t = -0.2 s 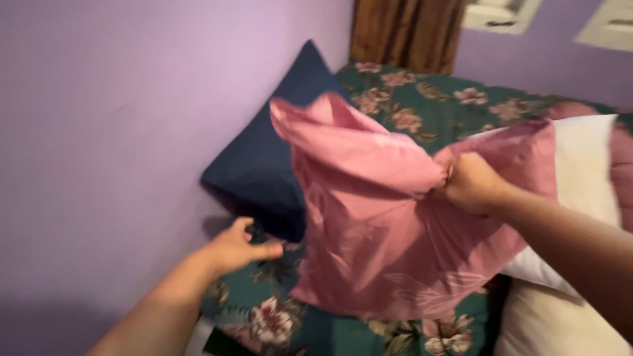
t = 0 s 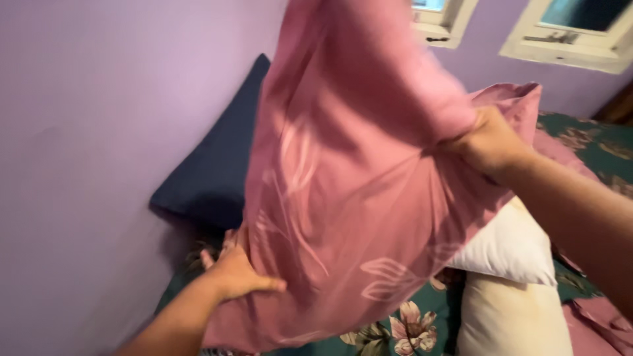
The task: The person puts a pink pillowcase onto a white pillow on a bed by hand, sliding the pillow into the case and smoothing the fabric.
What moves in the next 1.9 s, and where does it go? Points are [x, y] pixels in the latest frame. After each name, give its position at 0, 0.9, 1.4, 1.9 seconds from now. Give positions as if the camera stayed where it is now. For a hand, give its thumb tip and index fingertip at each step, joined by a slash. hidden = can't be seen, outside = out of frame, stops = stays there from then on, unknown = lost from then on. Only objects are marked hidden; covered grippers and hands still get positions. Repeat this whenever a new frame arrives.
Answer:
pillow in pink floral pillowcase: [361, 188] [348, 195] [327, 107] [316, 132]
left hand: [278, 277]/[246, 221] [323, 149]/[319, 140] [294, 55]/[295, 61] [265, 117]/[271, 121]
right hand: [433, 149]/[431, 137] [419, 251]/[384, 290] [395, 137]/[391, 145] [338, 173]/[334, 179]

